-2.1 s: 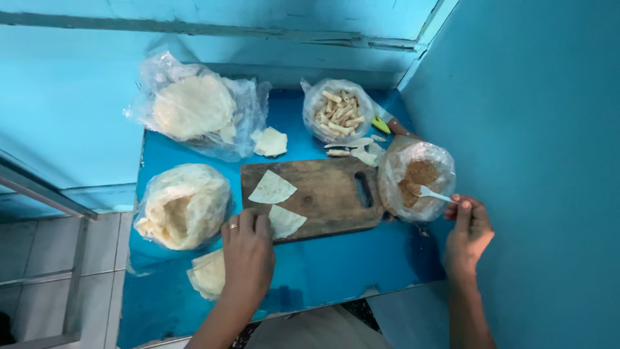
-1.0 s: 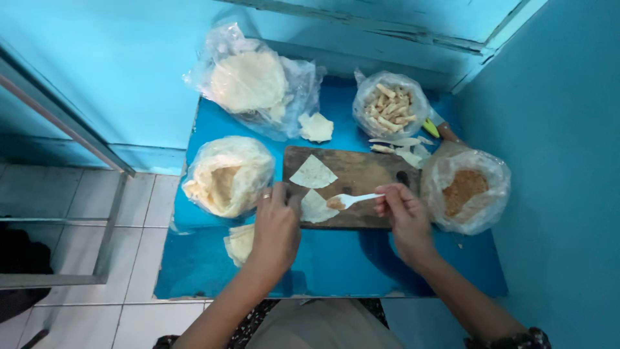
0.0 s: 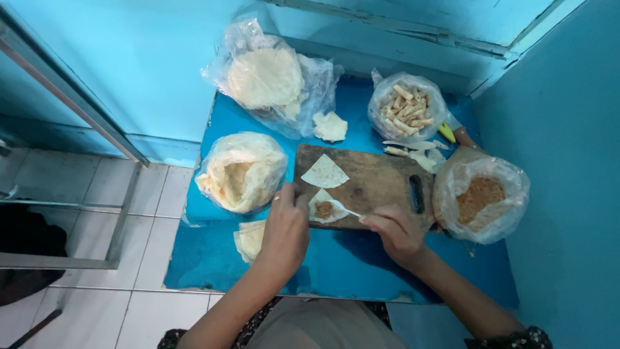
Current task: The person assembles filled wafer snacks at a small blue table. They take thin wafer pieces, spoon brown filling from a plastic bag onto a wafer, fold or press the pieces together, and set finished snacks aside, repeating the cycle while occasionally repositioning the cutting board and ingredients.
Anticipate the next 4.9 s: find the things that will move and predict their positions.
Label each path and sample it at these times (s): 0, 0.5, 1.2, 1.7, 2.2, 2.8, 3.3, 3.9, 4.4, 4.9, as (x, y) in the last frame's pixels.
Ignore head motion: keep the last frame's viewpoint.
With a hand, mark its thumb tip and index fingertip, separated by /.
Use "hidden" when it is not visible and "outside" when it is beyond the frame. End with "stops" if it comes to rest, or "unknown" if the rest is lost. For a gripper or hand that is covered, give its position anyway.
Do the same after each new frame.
white plastic spoon: (349, 211) (497, 214) (488, 213) (488, 213) (488, 213) (482, 212) (507, 212) (356, 204) (349, 219) (347, 217)
thin triangular wafer piece: (325, 208) (339, 213) (331, 207) (327, 210) (333, 210) (329, 213) (343, 217) (339, 213) stops
left hand: (298, 219)/(306, 201) (314, 225)/(318, 209) (314, 213)/(318, 197) (304, 221)/(313, 200) (313, 220)/(322, 200) (306, 226)/(304, 210) (321, 225)/(322, 212) (320, 226)/(321, 207) (319, 222)/(318, 216) (318, 227)/(315, 209)
right hand: (371, 221)/(366, 218) (532, 223)/(535, 217) (349, 215)/(354, 207) (352, 214)/(353, 203) (353, 216)/(355, 209) (492, 217)/(493, 205) (544, 232)/(538, 222) (379, 212)/(376, 206) (376, 229)/(371, 221) (372, 231)/(368, 223)

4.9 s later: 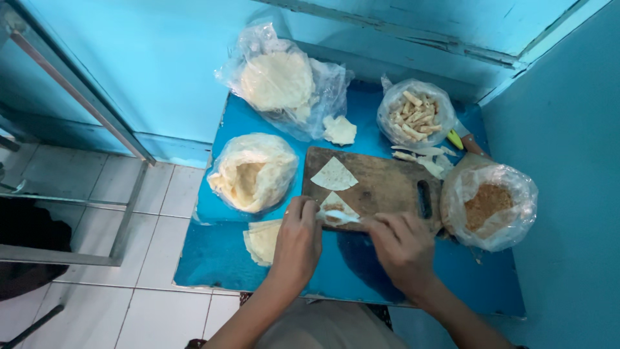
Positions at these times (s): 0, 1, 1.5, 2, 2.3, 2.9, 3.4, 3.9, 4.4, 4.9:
white plastic spoon: (347, 217) (485, 220) (493, 224) stops
thin triangular wafer piece: (336, 209) (340, 215) (343, 213) (344, 211) (343, 211) (354, 212) (361, 215) (364, 218) (358, 217) (352, 215)
left hand: (319, 223)/(316, 206) (315, 233)/(316, 216) (320, 239)/(322, 220) (324, 234)/(332, 213) (320, 231)/(324, 217) (339, 223)/(343, 210) (352, 229)/(362, 215) (355, 221)/(357, 215) (343, 243)/(351, 224) (338, 233)/(343, 221)
right hand: (372, 228)/(368, 220) (503, 229)/(514, 219) (364, 237)/(366, 213) (364, 226)/(362, 208) (368, 220)/(361, 205) (375, 221)/(369, 207) (380, 224)/(375, 209) (380, 225)/(375, 215) (369, 231)/(367, 223) (366, 234)/(362, 219)

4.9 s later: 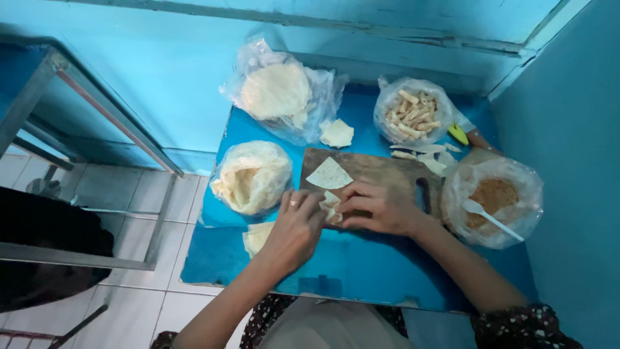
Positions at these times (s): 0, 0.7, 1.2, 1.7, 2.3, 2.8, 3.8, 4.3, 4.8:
left hand: (316, 226)/(321, 214) (311, 220)/(323, 200) (314, 235)/(319, 214) (321, 223)/(322, 213) (324, 207)/(325, 201) (322, 202)/(324, 190) (322, 215)/(321, 207) (322, 205)/(319, 202) (322, 205)/(321, 200)
right hand: (346, 227)/(341, 212) (349, 209)/(337, 202) (350, 221)/(339, 210) (344, 209)/(344, 206) (340, 207)/(346, 204) (339, 205)/(344, 199) (340, 211)/(344, 204) (337, 208)/(344, 203) (337, 215)/(337, 208)

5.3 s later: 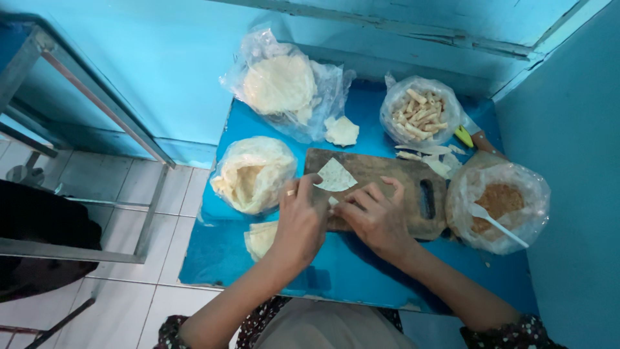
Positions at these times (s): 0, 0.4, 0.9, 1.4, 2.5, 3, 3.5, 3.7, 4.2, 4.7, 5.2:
thin triangular wafer piece: (333, 204) (332, 202) (329, 200) (327, 197) (341, 200) (358, 227) (373, 231) (373, 226) (437, 120) hidden hidden
left hand: (322, 212)/(323, 204) (315, 216)/(320, 201) (320, 206)/(324, 196) (322, 192)/(324, 190) (338, 207)/(338, 194) (359, 229)/(357, 217) (366, 237)/(367, 225) (369, 233)/(368, 222) (322, 175)/(324, 164) (306, 173)/(311, 164) (310, 173)/(313, 167)
right hand: (340, 214)/(339, 211) (338, 214)/(338, 205) (338, 203)/(338, 197) (335, 202)/(335, 193) (350, 205)/(344, 195) (374, 230)/(380, 186) (394, 227)/(393, 188) (394, 224)/(403, 181) (432, 121)/(451, 85) (348, 194)/(342, 166) (346, 188)/(346, 163)

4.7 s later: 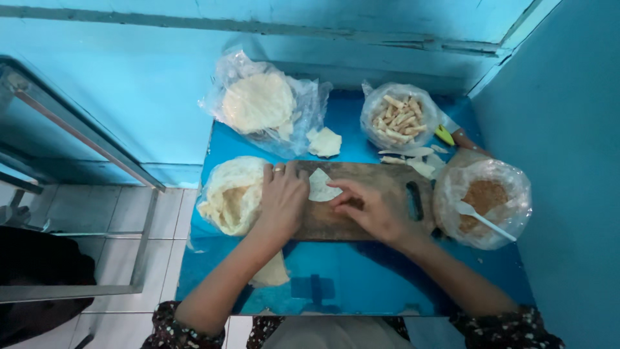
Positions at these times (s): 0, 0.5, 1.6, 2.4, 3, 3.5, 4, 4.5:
white plastic spoon: (482, 220) (482, 220) (478, 218) (478, 214) (451, 211) (340, 206) (344, 208) (437, 186)
thin triangular wafer piece: (323, 186) (322, 186) (325, 204) (326, 208) (328, 207) stops
left hand: (297, 191)/(300, 182) (301, 192)/(303, 185) (309, 206)/(315, 193) (308, 216)/(308, 196) (304, 211)/(304, 191) (301, 206)/(303, 190) (301, 203)/(303, 190) (298, 206)/(301, 198)
right hand: (340, 209)/(331, 182) (337, 204)/(334, 180) (490, 215)/(502, 201) (498, 232)/(501, 224) (481, 235)/(481, 225) (365, 222)/(350, 212) (374, 229)/(358, 217) (461, 223)/(462, 211)

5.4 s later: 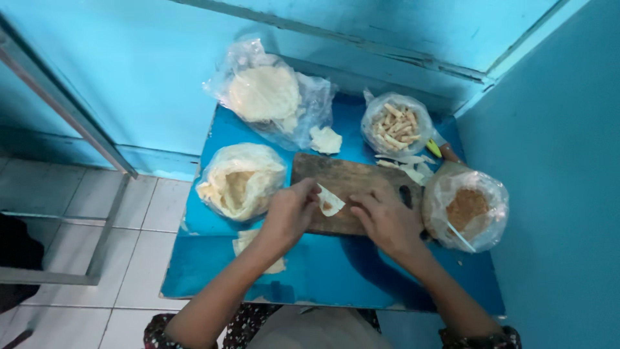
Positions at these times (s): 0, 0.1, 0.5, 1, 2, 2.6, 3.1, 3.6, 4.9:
thin triangular wafer piece: (329, 202) (330, 202) (325, 200) (320, 196) (320, 188) (324, 183) (325, 181) (322, 180) (319, 172)
left hand: (314, 204)/(316, 191) (318, 203)/(319, 191) (313, 200)/(315, 191) (310, 205)/(309, 199) (312, 194)/(311, 190) (313, 189)/(316, 186) (317, 185)/(318, 183) (317, 182)/(319, 179) (305, 181)/(318, 155)
right hand: (353, 211)/(356, 201) (344, 209)/(347, 201) (339, 203)/(339, 195) (330, 210)/(325, 203) (318, 194)/(323, 192) (329, 194)/(331, 190) (329, 193)/(332, 186) (325, 180)/(328, 176) (326, 175)/(326, 171)

